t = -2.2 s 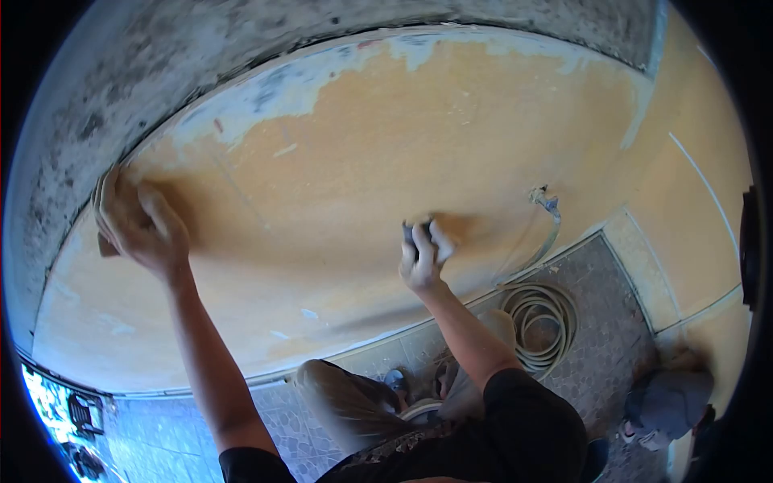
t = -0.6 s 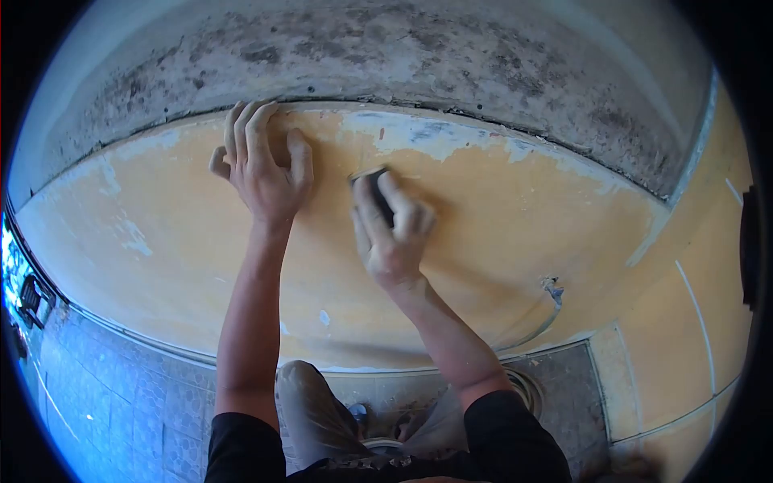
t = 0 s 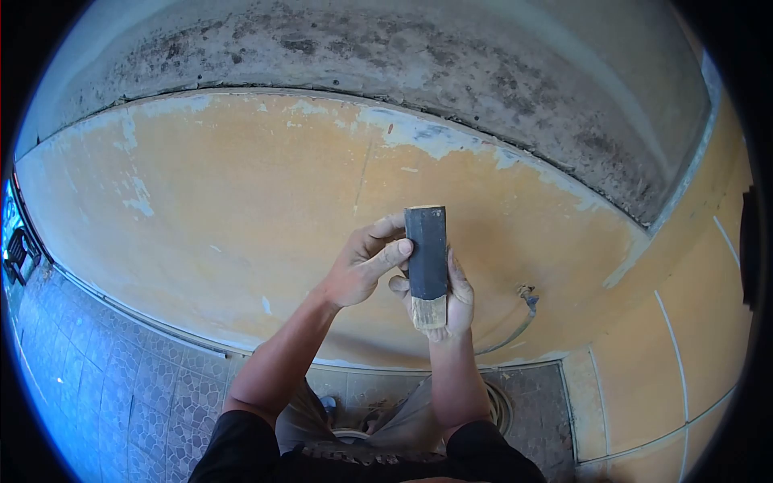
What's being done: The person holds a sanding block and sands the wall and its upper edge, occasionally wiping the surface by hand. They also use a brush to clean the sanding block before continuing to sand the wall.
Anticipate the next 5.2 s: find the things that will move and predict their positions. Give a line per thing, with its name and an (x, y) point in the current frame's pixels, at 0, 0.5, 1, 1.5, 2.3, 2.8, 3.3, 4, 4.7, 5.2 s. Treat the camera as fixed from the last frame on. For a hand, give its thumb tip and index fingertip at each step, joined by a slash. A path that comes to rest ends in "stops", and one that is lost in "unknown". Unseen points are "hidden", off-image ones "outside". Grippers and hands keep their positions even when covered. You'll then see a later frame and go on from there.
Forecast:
wooden sanding block wrapped in black sandpaper: (426, 263) (445, 249) (443, 126) (461, 168) (439, 171) (405, 162) (379, 97) (339, 109) (334, 125) (317, 113)
left hand: (408, 244)/(424, 219) (436, 227)/(444, 201) (457, 140)/(461, 117) (462, 189)/(489, 160) (432, 193)/(464, 168) (398, 179)/(429, 158) (397, 104)/(405, 76) (365, 120)/(376, 90) (368, 134)/(370, 106) (354, 121)/(349, 93)
right hand: (458, 250)/(428, 228) (474, 240)/(444, 233) (513, 163)/(522, 150) (524, 161)/(517, 151) (523, 159)/(518, 153) stops

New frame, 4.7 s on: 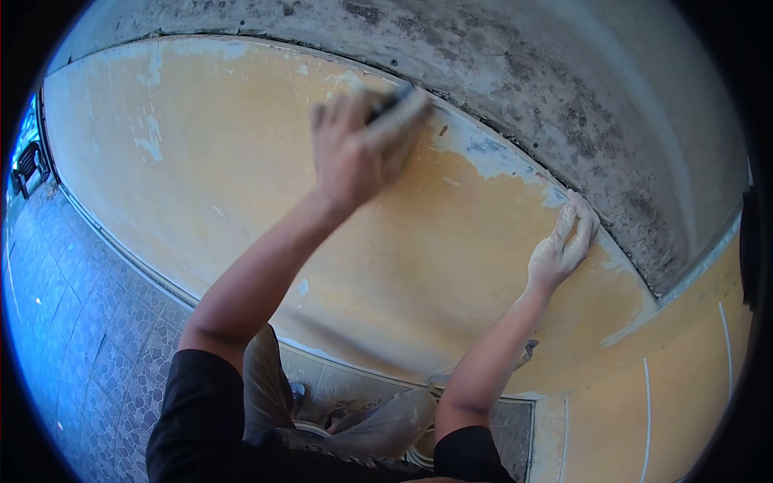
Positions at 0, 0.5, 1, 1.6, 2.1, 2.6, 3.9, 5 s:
wooden sanding block wrapped in black sandpaper: (382, 109) (366, 91) (474, 205) (384, 70) (393, 148) (371, 169) (452, 160) (402, 226)
left hand: (417, 129)/(429, 99) (405, 110)/(408, 77) (460, 223)/(503, 213) (412, 78)/(417, 44) (418, 161)/(425, 134) (400, 172)/(404, 147) (461, 180)/(490, 159) (408, 232)/(427, 221)

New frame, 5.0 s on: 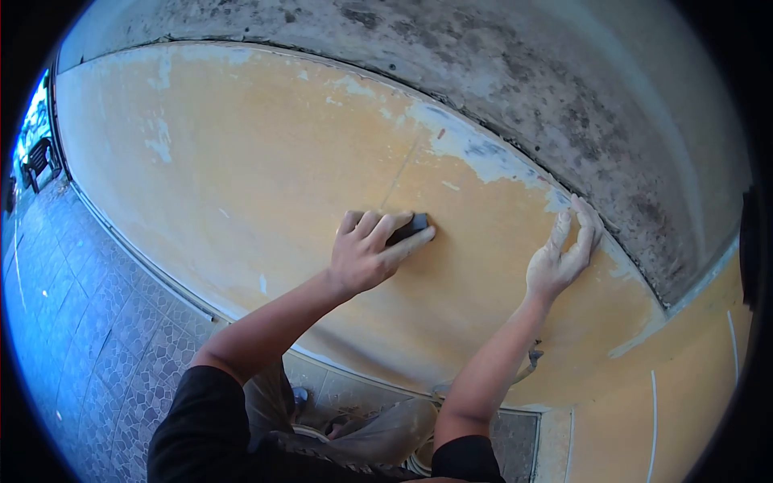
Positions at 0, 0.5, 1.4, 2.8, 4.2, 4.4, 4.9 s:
wooden sanding block wrapped in black sandpaper: (402, 231) (380, 215) (388, 193) (400, 94) (377, 113) (355, 99) (285, 70)
left hand: (408, 237)/(427, 226) (392, 225)/(411, 210) (405, 207)/(416, 186) (436, 126)/(445, 92) (397, 131)/(413, 100) (376, 118)/(394, 89) (305, 64)/(295, 38)

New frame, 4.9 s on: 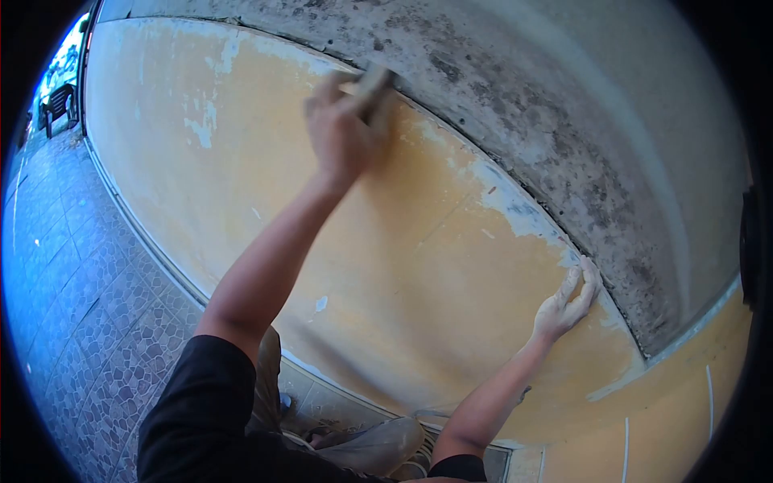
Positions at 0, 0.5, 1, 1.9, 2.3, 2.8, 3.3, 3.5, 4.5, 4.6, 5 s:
wooden sanding block wrapped in black sandpaper: (370, 97) (393, 109) (402, 310) (380, 356) (568, 327) (598, 286) (541, 228) (598, 311) (439, 177) (431, 197) (479, 186)
left hand: (389, 96)/(388, 70) (407, 115)/(408, 85) (403, 273)/(416, 264) (375, 325)/(393, 311) (433, 270)/(433, 212) (471, 159)/(471, 134) (456, 146)/(459, 130) (411, 101)/(414, 87) (422, 108)/(411, 105) (412, 111)/(412, 106) (407, 107)/(409, 102)
right hand: (579, 269)/(585, 260) (573, 265)/(580, 260) (473, 327)/(483, 311) (396, 357)/(391, 365) (572, 332)/(571, 328) (588, 275)/(612, 276) (522, 234)/(550, 222) (595, 296)/(617, 304) (424, 176)/(454, 150) (419, 202)/(444, 176) (468, 175)/(499, 157)

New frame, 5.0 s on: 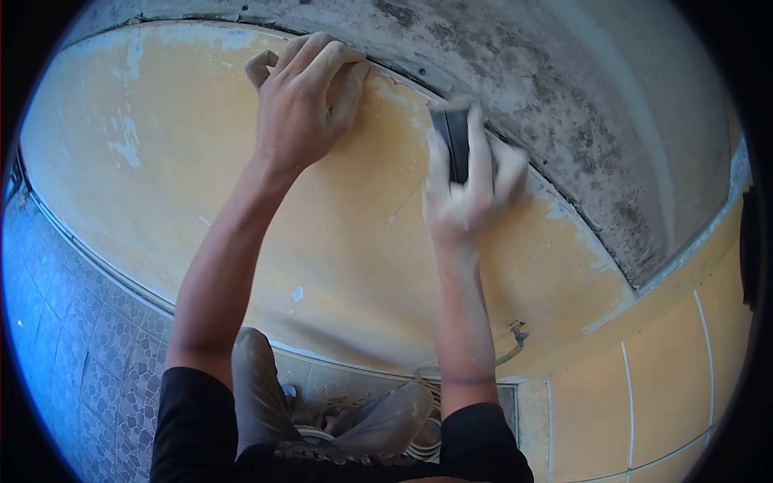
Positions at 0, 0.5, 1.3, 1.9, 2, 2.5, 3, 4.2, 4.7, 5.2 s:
wooden sanding block wrapped in black sandpaper: (454, 147) (455, 183) (455, 118) (433, 214) (416, 251) (402, 250) (391, 235) (521, 172) (497, 178) (513, 149)
left hand: (351, 64)/(352, 58) (347, 63)/(347, 60) (356, 71)/(347, 65) (352, 71)/(350, 62) (350, 73)/(349, 63) (355, 72)/(350, 61) stops
right hand: (437, 135)/(476, 111) (429, 167)/(470, 150) (425, 117)/(472, 96) (419, 201)/(459, 193) (406, 234)/(440, 229) (392, 230)/(428, 222) (369, 221)/(406, 211) (495, 161)/(539, 149) (475, 160)/(525, 153) (485, 142)/(526, 134)

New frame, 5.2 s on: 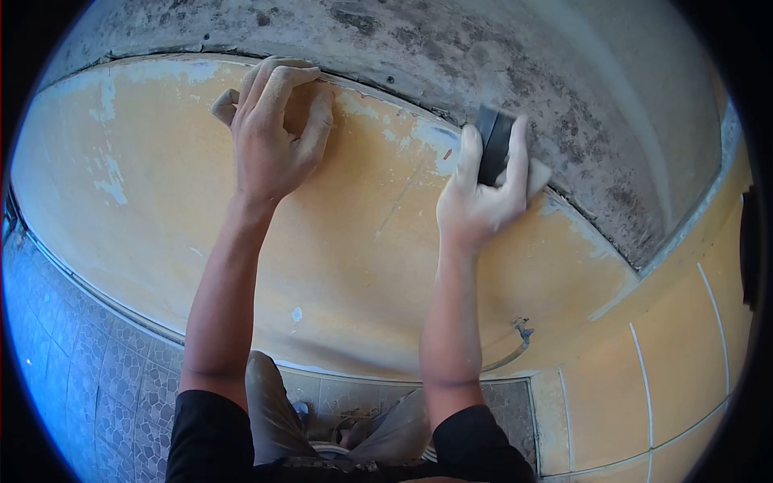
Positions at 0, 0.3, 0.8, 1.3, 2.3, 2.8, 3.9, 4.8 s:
wooden sanding block wrapped in black sandpaper: (494, 149) (377, 289) (385, 296) (389, 297) (362, 310) (370, 296) (507, 235) (424, 249)
right hand: (463, 145)/(506, 132) (366, 280)/(394, 269) (378, 288)/(403, 277) (386, 290)/(401, 275) (360, 308)/(357, 296) (366, 295)/(377, 293) (500, 220)/(533, 218) (411, 238)/(440, 220)

